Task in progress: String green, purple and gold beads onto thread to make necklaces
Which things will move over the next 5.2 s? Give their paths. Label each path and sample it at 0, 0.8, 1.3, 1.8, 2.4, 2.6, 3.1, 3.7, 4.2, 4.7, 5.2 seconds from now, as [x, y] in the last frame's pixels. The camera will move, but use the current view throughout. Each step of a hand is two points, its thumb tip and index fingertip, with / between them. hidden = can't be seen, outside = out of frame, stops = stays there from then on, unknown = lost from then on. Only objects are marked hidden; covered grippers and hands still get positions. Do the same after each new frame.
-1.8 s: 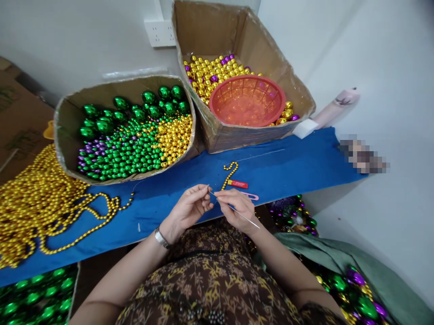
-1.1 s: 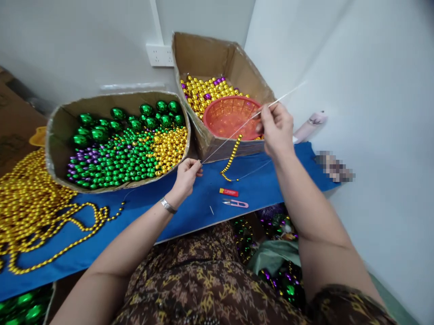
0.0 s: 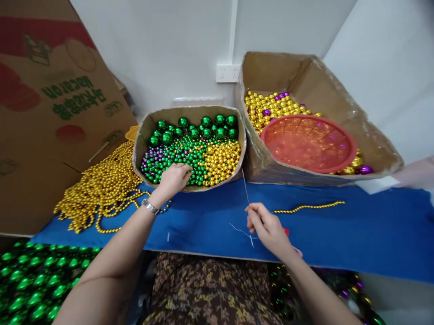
long beading needle: [248, 202] [230, 202] [223, 191] [223, 190] [224, 196] [230, 207] [230, 216] [228, 204] stops
small green bead: hidden hidden [198, 164] [197, 164] [207, 171] [220, 194] [224, 210] [229, 207] [230, 199] stops
large gold bead: hidden hidden hidden hidden hidden hidden hidden [212, 149] [203, 161] [204, 169] [211, 178]
left hand: [192, 174]/[192, 175] [191, 174]/[193, 176] [197, 159]/[197, 160] [196, 158]/[195, 160] [209, 172]/[205, 171] [221, 195]/[218, 193] [224, 204]/[223, 206] [213, 150]/[212, 143] [200, 157]/[206, 155] [202, 165]/[207, 163] [210, 177]/[214, 171]
right hand: [249, 210]/[246, 212] [231, 202]/[227, 203] [228, 195]/[223, 195] [226, 193]/[222, 193] [228, 199]/[224, 199] [231, 208]/[227, 209] [232, 216]/[228, 218] [234, 210]/[230, 210] [235, 203]/[231, 201] [234, 205]/[230, 205] [234, 207]/[230, 205]

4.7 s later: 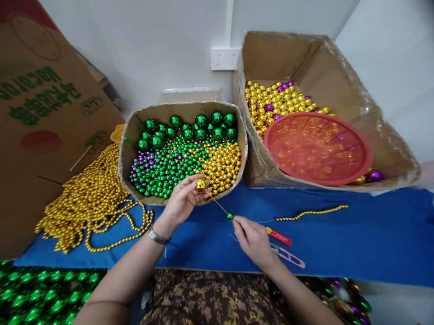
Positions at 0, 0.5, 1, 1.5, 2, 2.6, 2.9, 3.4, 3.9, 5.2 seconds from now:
long beading needle: [230, 216] [230, 218] [232, 228] [234, 246] [230, 256] [233, 259] [237, 257] [251, 260] [239, 247] [234, 237]
small green bead: [230, 216] [230, 217] [230, 227] [234, 246] [230, 256] [233, 259] [237, 257] [248, 257] [243, 252] [237, 242]
large gold bead: [201, 184] [209, 196] [208, 210] [209, 233] [199, 247] [204, 250] [213, 247] [235, 247] [234, 240] [229, 231]
left hand: [199, 182]/[204, 176] [208, 197]/[212, 187] [207, 212]/[211, 198] [210, 239]/[210, 219] [198, 253]/[202, 230] [206, 258]/[208, 233] [216, 253]/[215, 230] [232, 245]/[234, 231] [213, 239]/[214, 221] [177, 165]/[180, 161]
right hand: [235, 222]/[231, 220] [236, 224]/[230, 221] [236, 235]/[231, 230] [240, 255]/[234, 246] [237, 265]/[230, 256] [239, 268]/[233, 261] [245, 266]/[237, 257] [255, 267]/[247, 255] [251, 262]/[242, 254] [244, 250]/[237, 243]

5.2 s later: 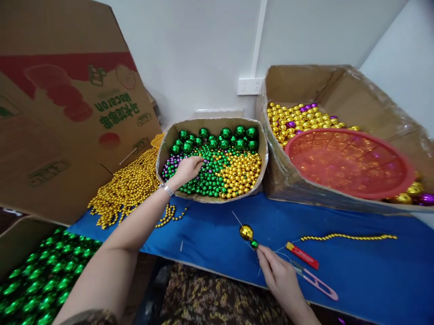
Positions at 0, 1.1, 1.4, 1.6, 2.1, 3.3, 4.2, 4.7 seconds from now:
long beading needle: [251, 239] [247, 237] [246, 238] [246, 238] [245, 238] [247, 236] [241, 230] [264, 221]
small green bead: [254, 245] [250, 242] [249, 242] [250, 242] [249, 243] [248, 238] hidden hidden
large gold bead: [246, 233] [241, 234] [240, 233] [240, 231] [239, 229] [237, 223] hidden hidden
left hand: [203, 165]/[205, 163] [222, 157]/[226, 156] [210, 172]/[214, 171] [210, 173]/[214, 170] [204, 175]/[213, 171] [229, 212]/[229, 202] [232, 218]/[234, 215] unknown
right hand: [261, 254]/[253, 247] [257, 250]/[250, 244] [257, 251]/[249, 245] [256, 250]/[248, 245] [256, 252]/[248, 245] [256, 249]/[250, 240] [245, 233]/[238, 227] [263, 215]/[250, 208]

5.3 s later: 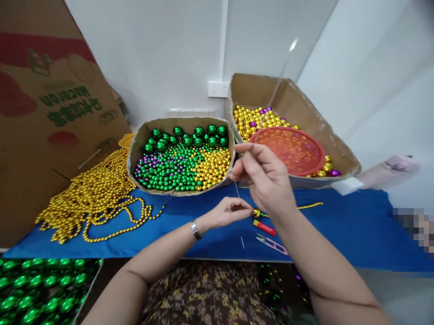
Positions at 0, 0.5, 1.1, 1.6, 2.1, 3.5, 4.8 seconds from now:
long beading needle: [235, 176] [262, 189] [231, 211] [217, 212] [216, 215] [211, 225] [211, 226]
large green bead: hidden hidden [167, 143] [179, 195] [179, 206] [189, 217] [191, 219]
left hand: [250, 212]/[252, 210] [208, 219]/[215, 210] [177, 146]/[171, 143] [174, 194]/[181, 181] [173, 202]/[183, 190] [190, 219]/[193, 200] [194, 223]/[195, 202]
right hand: [247, 157]/[236, 149] [257, 201]/[250, 200] [231, 213]/[225, 213] [225, 224]/[218, 219] [227, 227]/[219, 220] [219, 230]/[213, 225] [217, 231]/[211, 227]

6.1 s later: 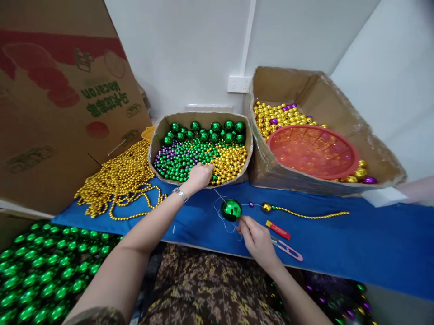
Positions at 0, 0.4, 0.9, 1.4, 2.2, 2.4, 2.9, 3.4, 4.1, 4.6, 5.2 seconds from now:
long beading needle: [233, 210] [234, 209] [230, 212] [229, 222] [231, 199] [268, 204] [309, 202] [247, 221] [255, 221] [255, 221] hidden
large green bead: [231, 210] [233, 208] [229, 210] [225, 218] [249, 205] [249, 205] [251, 200] [246, 193] stops
small gold bead: hidden [213, 178] [210, 186] [219, 210] [233, 197] [236, 195] stops
red plastic basket: [313, 153] [313, 153] [313, 153] [313, 153] [313, 153] [313, 153] [313, 153] [313, 153] [305, 150] [336, 118] [372, 104]
left hand: [210, 175]/[213, 174] [213, 175]/[215, 173] [210, 184]/[213, 182] [219, 206]/[218, 205] [239, 224]/[242, 217] [243, 216]/[245, 213] [248, 209]/[255, 209] [221, 204]/[236, 200] [254, 208]/[269, 210] [269, 177]/[285, 178] [280, 165]/[294, 165]
right hand: [242, 222]/[237, 225] [243, 222]/[238, 224] [241, 224]/[235, 224] [234, 224]/[231, 224] [236, 206]/[227, 206] [270, 201]/[258, 200] [325, 198]/[304, 198] [258, 229]/[254, 230] [351, 159]/[368, 157] [383, 127]/[397, 120] [432, 114]/outside

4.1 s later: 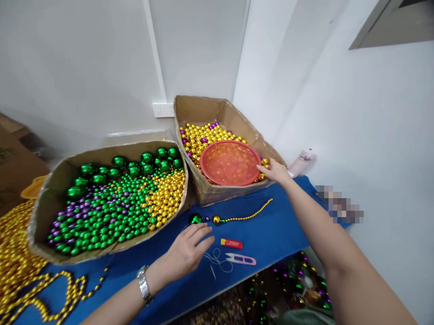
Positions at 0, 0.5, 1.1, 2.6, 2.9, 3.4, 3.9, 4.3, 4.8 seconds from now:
red plastic basket: [231, 163] [241, 135] [254, 123] [250, 138] [247, 146] [249, 147] [246, 148] [244, 148] [241, 149]
left hand: [200, 244]/[213, 238] [204, 205]/[217, 200] [211, 188]/[221, 185] [213, 191]/[222, 185] [217, 191]/[223, 183] [229, 192]/[229, 184] [252, 189]/[238, 192] [247, 181]/[242, 180] [240, 172]/[237, 168]
right hand: [257, 164]/[266, 159] [264, 139]/[269, 134] [280, 130]/[279, 125] [271, 157]/[273, 131] [269, 165]/[261, 143] [272, 161]/[269, 140] unknown

